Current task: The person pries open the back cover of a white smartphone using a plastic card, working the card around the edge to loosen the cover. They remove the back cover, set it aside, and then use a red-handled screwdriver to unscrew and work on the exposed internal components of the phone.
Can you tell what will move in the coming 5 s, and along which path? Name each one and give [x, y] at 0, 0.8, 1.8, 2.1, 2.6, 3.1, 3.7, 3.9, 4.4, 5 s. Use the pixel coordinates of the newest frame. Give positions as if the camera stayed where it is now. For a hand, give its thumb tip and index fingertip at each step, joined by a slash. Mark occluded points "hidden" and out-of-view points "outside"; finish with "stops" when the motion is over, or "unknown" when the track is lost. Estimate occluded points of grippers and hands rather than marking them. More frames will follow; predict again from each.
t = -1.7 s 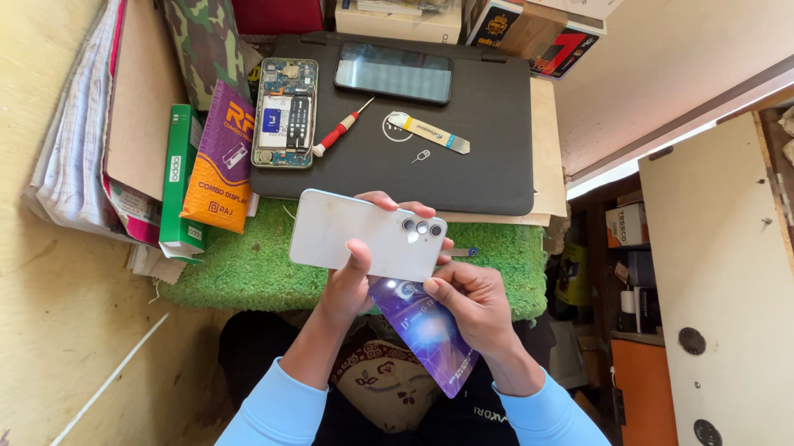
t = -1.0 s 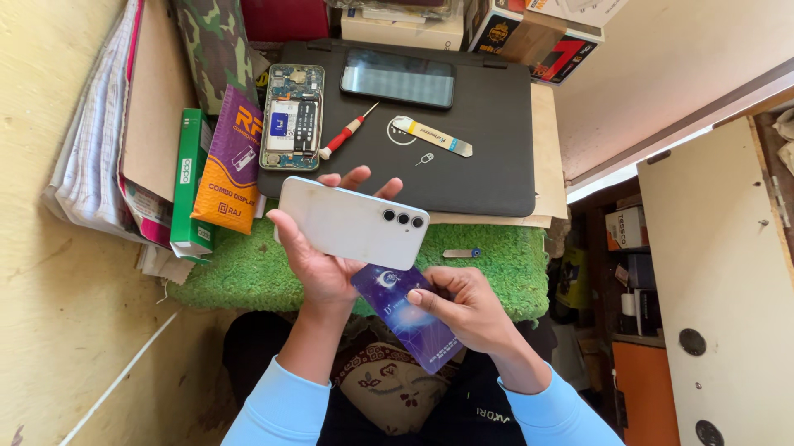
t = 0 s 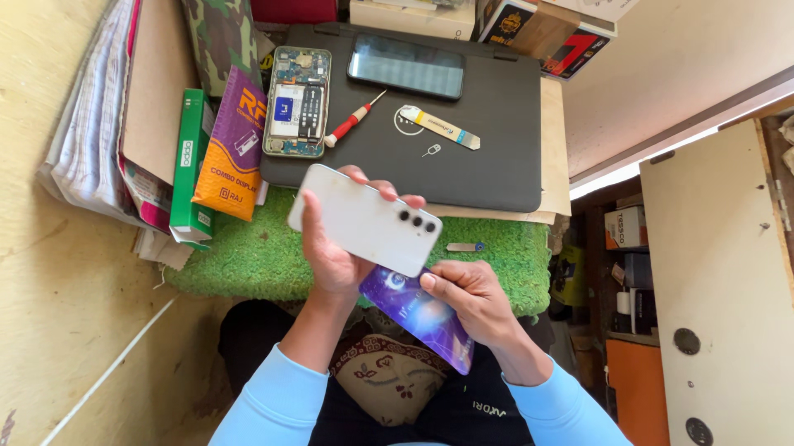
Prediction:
white smartphone body: [365, 222] [369, 227] [362, 224] [366, 226] [367, 227] [373, 219] [353, 202] [353, 204] [371, 216] [375, 221]
white phone back cover: [365, 221] [369, 225] [362, 223] [366, 224] [367, 227] [376, 214] [354, 196] [355, 194] [379, 203] [384, 202]
purple plastic card: [419, 315] [425, 314] [434, 315] [432, 321] [432, 321] [451, 299] [465, 282] [467, 264] [478, 302] [478, 302]
left hand: [301, 192]/[362, 181] [309, 195]/[372, 190] [302, 179]/[371, 183] [320, 177]/[384, 188] [316, 183]/[383, 189] [375, 253]/[383, 153] [358, 216]/[357, 145] [370, 214]/[351, 152] [398, 229]/[358, 174] [395, 224]/[370, 179]
right hand: [425, 281]/[429, 299] [427, 272]/[422, 286] [428, 271]/[425, 285] [425, 274]/[427, 292] [423, 274]/[427, 294] [444, 248]/[442, 265] [456, 258]/[458, 260] [451, 245]/[477, 211] [404, 240]/[392, 201] [406, 231]/[388, 209]

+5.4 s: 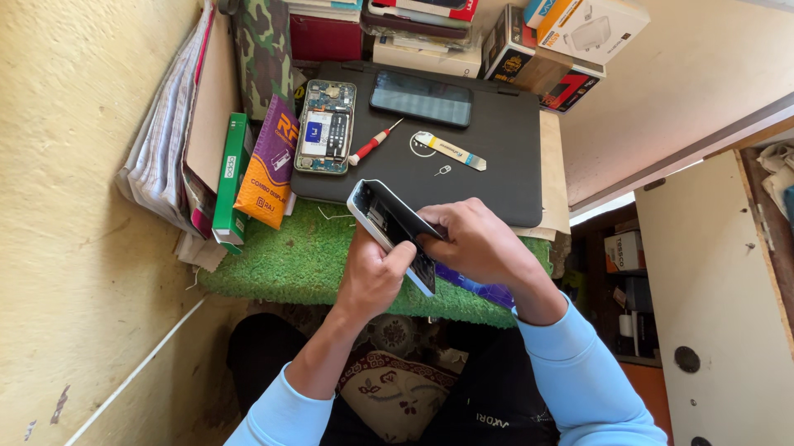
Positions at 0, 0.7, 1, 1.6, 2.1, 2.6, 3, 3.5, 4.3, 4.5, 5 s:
white smartphone body: [388, 238] [392, 239] [397, 248] [403, 255] [401, 241] [431, 248] [413, 246] [412, 244] [445, 240] stops
white phone back cover: [404, 216] [441, 208] [440, 202] [399, 205] [364, 210] [397, 225] [374, 232] [376, 227] [438, 240] [432, 243] [397, 240]
purple plastic card: [481, 287] [481, 287] [481, 287] [481, 287] [491, 270] [516, 140] [502, 140] stops
small metal pry blade with blue end: [470, 260] [470, 260] [470, 260] [470, 260] [470, 260] [470, 260] [468, 261] [477, 177] stops
left hand: [408, 245]/[404, 223] [395, 249]/[405, 214] [405, 268]/[409, 212] [363, 227]/[383, 225] [342, 259]/[375, 265] [392, 277]/[410, 299] [372, 287]/[399, 297] [369, 282]/[392, 290] [436, 265]/[414, 209] [470, 270]/[421, 205] [408, 245]/[422, 241]
right hand: [425, 242]/[414, 230] [450, 229]/[438, 219] [451, 214]/[445, 208] [480, 217]/[491, 197] [497, 295]/[506, 254] [518, 147]/[537, 123] [471, 269]/[477, 255] [481, 184]/[489, 174] [445, 259]/[459, 207] [437, 268]/[457, 209] [448, 261]/[461, 211]

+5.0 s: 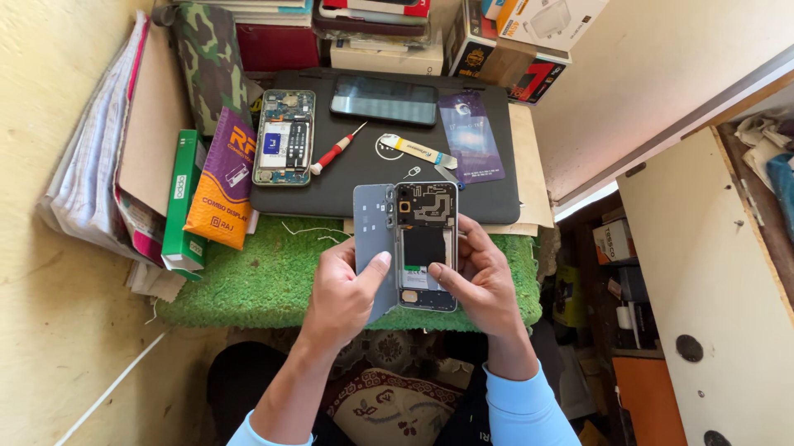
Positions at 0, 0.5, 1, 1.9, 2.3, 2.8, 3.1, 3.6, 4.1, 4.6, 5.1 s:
white smartphone body: [427, 247] [427, 254] [431, 261] [438, 265] [438, 274] [445, 279] [443, 272] [444, 277] [450, 292] [453, 270] [442, 266]
white phone back cover: [375, 250] [367, 258] [367, 266] [349, 262] [348, 280] [352, 259] [341, 312] [330, 323] [326, 318] [307, 292] [334, 303]
left hand: [386, 254]/[401, 249] [384, 255]/[392, 257] [379, 266]/[386, 257] [359, 249]/[359, 248] [366, 246]/[369, 246] [363, 256]/[346, 269] [359, 287]/[344, 303] [349, 284]/[334, 303] [338, 277]/[327, 295] [321, 259]/[313, 240] [352, 278]/[352, 264]
right hand: [430, 267]/[439, 214] [425, 265]/[426, 237] [436, 275]/[430, 223] [441, 270]/[444, 237] [445, 277]/[442, 243] [452, 283]/[450, 253] [453, 280]/[451, 256] [456, 282]/[452, 252] [457, 296]/[450, 262] [457, 274]/[450, 231] [452, 258]/[455, 221]

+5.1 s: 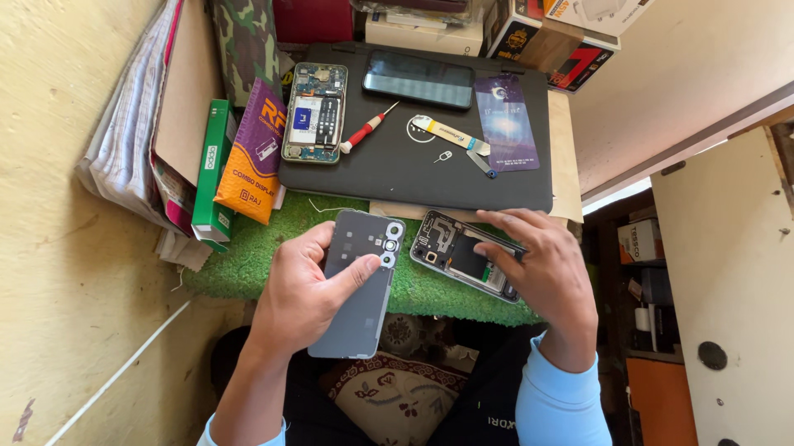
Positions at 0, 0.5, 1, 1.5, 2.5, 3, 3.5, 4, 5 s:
white phone back cover: [356, 284] [397, 304] [396, 314] [355, 265] [346, 260] [365, 255] [309, 241] [317, 247] [318, 241]
left hand: [375, 260]/[375, 246] [416, 286]/[404, 280] [414, 289]/[415, 277] [362, 229]/[367, 226] [348, 224]/[351, 222] [378, 243]/[380, 235] [290, 242]/[300, 221] [347, 293]/[319, 243] [393, 237]/[400, 227]
right hand: [475, 247]/[481, 209] [431, 240]/[436, 248] [461, 222]/[455, 232] [425, 305]/[424, 305] [424, 303]/[405, 280] [418, 259]/[416, 261] [486, 237]/[485, 219] [490, 315]/[512, 224] [483, 303]/[496, 235]

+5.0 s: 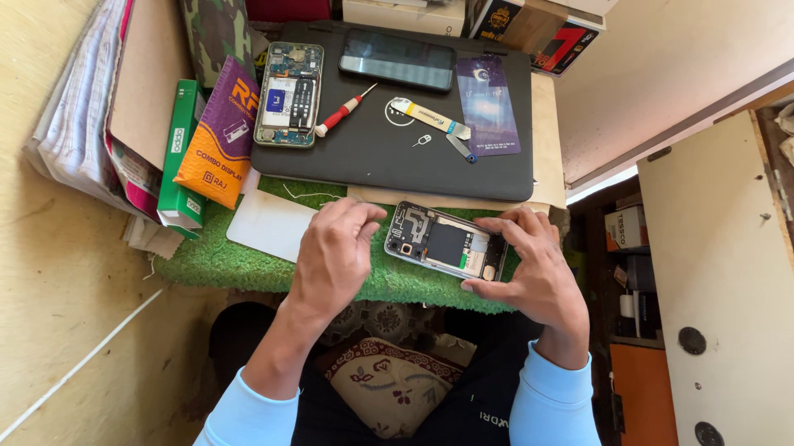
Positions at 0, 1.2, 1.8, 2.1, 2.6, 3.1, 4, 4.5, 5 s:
white phone back cover: [283, 229] [283, 229] [283, 229] [283, 229] [283, 229] [276, 234] [259, 226] stops
left hand: [374, 223]/[382, 213] [376, 216]/[366, 215] [337, 181]/[330, 193] [333, 193]/[331, 181] [308, 189]/[305, 174] [199, 170]/[209, 186] [271, 198]/[269, 184] [303, 199]/[297, 194] [254, 177]/[250, 159]
right hand: [466, 290]/[480, 222] [466, 294]/[479, 225] [467, 295]/[479, 225] [469, 292]/[478, 225] [455, 277]/[476, 207] [314, 276]/[327, 211] [362, 235]/[375, 173] unknown

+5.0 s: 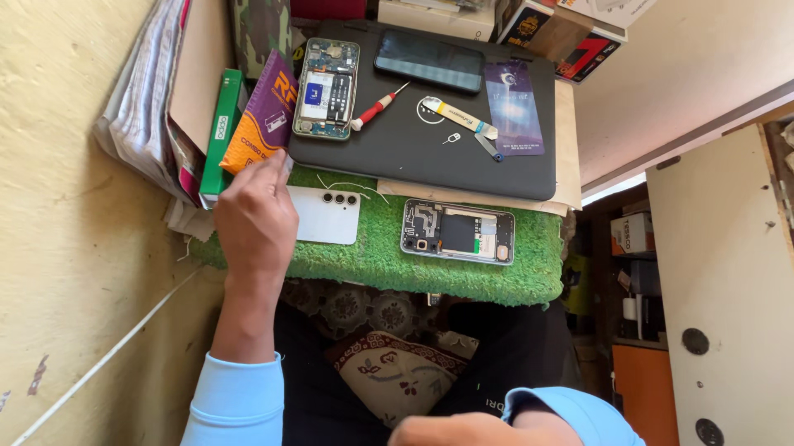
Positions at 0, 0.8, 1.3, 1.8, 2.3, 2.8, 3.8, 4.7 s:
white smartphone body: [457, 232] [457, 232] [457, 233] [457, 237] [465, 246] stops
red-handled screwdriver: [378, 108] [365, 117] [499, 103] [567, 218] [546, 229] [484, 246] [465, 252] [456, 249]
left hand: [283, 167]/[281, 150] [418, 224]/[396, 198] [431, 281]/[415, 195] [436, 276]/[416, 192] [439, 287]/[424, 201] [435, 288]/[428, 204] [435, 282]/[426, 203] [431, 285]/[427, 224]
right hand: outside [384, 114]/[367, 100] [473, 117]/[488, 95] [572, 222]/[625, 201] [541, 237]/[589, 211] [470, 261]/[500, 226] [448, 266]/[471, 241] [457, 262]/[452, 233]

